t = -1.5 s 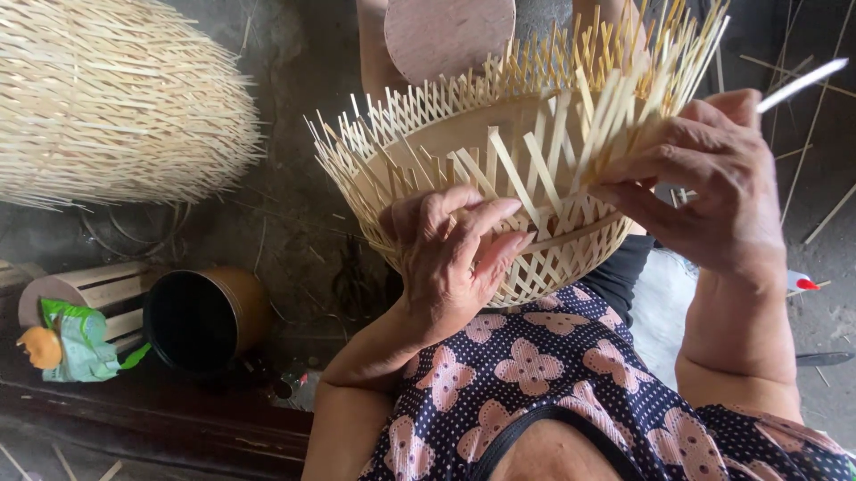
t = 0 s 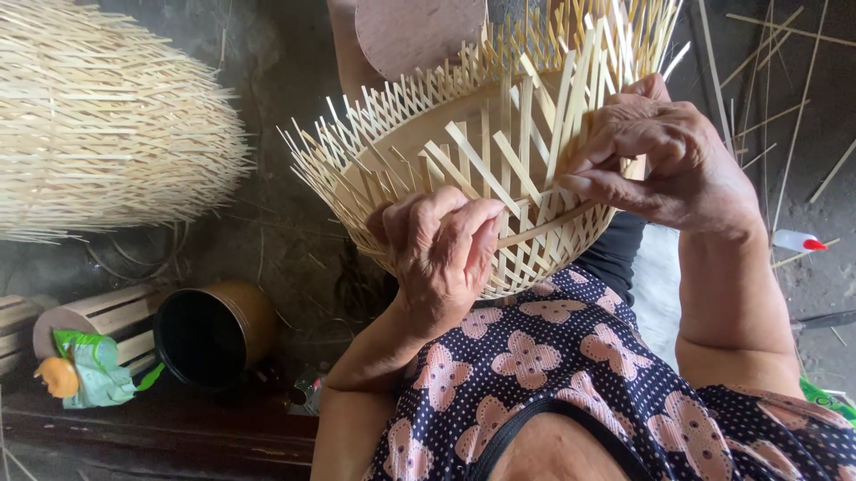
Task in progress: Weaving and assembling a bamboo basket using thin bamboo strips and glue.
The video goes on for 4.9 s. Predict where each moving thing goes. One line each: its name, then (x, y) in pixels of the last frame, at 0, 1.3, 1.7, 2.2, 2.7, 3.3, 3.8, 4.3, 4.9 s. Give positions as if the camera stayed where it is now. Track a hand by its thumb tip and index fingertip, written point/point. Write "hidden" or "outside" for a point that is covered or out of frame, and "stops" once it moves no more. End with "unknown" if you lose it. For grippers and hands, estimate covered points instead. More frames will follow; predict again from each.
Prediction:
unfinished woven bamboo basket: (495, 160) (552, 158) (557, 144) (557, 142) (502, 143) (495, 140) (499, 145) (541, 126) (514, 138)
white glue bottle with red nozzle: (796, 240) (767, 273) outside (772, 193) (633, 197) (599, 186) (714, 144) (838, 121) (737, 172)
long thin bamboo strip: (669, 69) (668, 146) (688, 132) (727, 108) (728, 115) (694, 118) (713, 116) (681, 118) (693, 125)
left hand: (500, 218)/(495, 205) (485, 201)/(465, 206) (501, 198)/(481, 191) (505, 193)/(490, 183) (519, 196)/(508, 181) (520, 192)/(514, 181) (513, 197)/(507, 186) (513, 186)/(493, 179) (514, 198)/(500, 184)
right hand: (566, 186)/(584, 177) (749, 259)/(778, 274) (808, 193)/(842, 187) (700, 234)/(711, 171) (599, 236)/(625, 183) (582, 230)/(607, 177) (684, 196)/(701, 142) (795, 139)/(824, 120) (734, 169)/(787, 167)

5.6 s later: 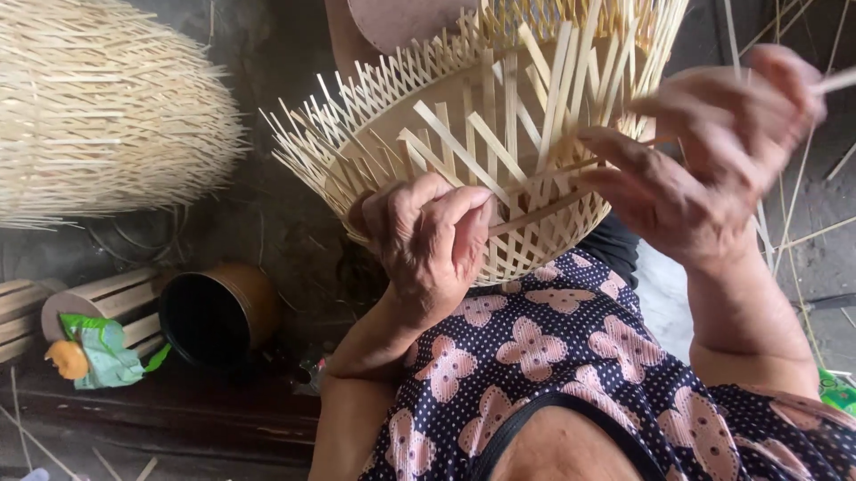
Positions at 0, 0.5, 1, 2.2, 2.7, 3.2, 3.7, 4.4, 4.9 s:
long thin bamboo strip: (655, 142) (719, 55) (708, 101) (655, 156) (709, 226) (636, 194) (637, 227) (674, 62) (640, 84)
left hand: (492, 198)/(479, 192) (495, 198)/(477, 186) (503, 192)/(500, 166) (504, 197)/(501, 178) (503, 202)/(506, 183) (532, 196)/(503, 180) (532, 188)/(518, 184) (502, 188)/(515, 171) (519, 185)/(518, 168)
right hand: (569, 180)/(594, 139) (548, 163)/(567, 152) (643, 146)/(653, 140) (536, 160)/(539, 137) (548, 184)/(547, 135) (539, 180)/(541, 172) (552, 174)/(559, 169) (585, 119)/(590, 96) (584, 126)/(606, 113)

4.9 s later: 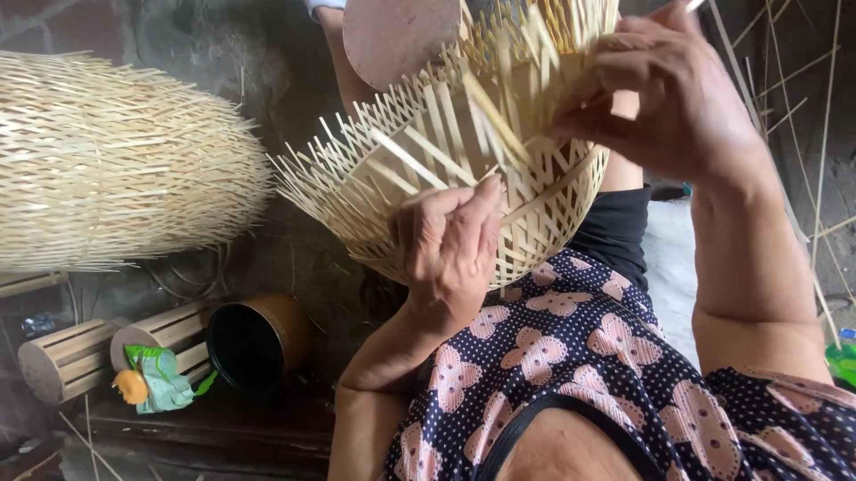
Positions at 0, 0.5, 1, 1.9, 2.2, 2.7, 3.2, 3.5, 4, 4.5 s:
unfinished woven bamboo basket: (461, 154) (459, 150) (466, 152) (458, 145) (461, 145) (454, 149) (449, 155) (456, 161) (463, 139) (499, 163)
long thin bamboo strip: (595, 87) (572, 90) (574, 91) (589, 92) (591, 91) (580, 94) (587, 94) (599, 99) (610, 81) (587, 81)
left hand: (498, 192)/(488, 177) (495, 166)/(472, 164) (470, 192)/(448, 179) (478, 184)/(486, 163) (484, 189)/(489, 159) (487, 191)/(481, 163) (484, 191)/(478, 167) (489, 202)/(469, 182) (485, 185)/(474, 171) (483, 185)/(466, 175)
right hand: (552, 130)/(571, 116) (548, 232)/(551, 164) (587, 174)/(584, 153) (546, 211)/(546, 155) (547, 218)/(544, 161) (548, 231)/(557, 161) (563, 222)/(560, 158) (582, 165)/(588, 167) (561, 168)/(570, 166) (540, 225)/(562, 209)

